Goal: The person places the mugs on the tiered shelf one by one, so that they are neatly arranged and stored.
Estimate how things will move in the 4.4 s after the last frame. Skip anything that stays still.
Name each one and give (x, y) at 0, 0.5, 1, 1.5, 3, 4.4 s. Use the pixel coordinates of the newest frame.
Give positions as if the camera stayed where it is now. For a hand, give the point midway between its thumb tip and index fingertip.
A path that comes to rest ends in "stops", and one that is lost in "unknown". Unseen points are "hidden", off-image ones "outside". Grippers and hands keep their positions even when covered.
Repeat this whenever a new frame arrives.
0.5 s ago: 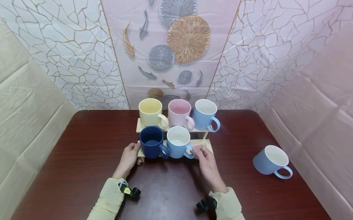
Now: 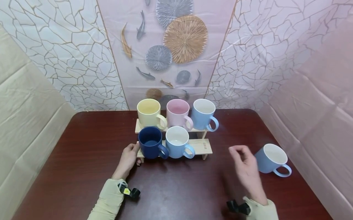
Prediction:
light blue mug: (270, 159) (270, 159) (270, 159) (270, 159) (268, 158) (246, 143)
right hand: (234, 148) (293, 160) (294, 167) (288, 166) (282, 171) (259, 155)

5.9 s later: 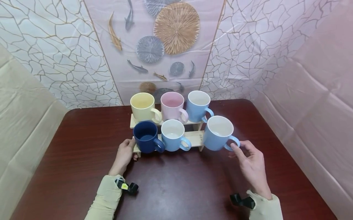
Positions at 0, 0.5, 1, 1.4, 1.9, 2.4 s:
light blue mug: (218, 133) (209, 134) (205, 134) (203, 134) (200, 133) hidden
right hand: (234, 144) (225, 144) (221, 144) (218, 143) (215, 143) unknown

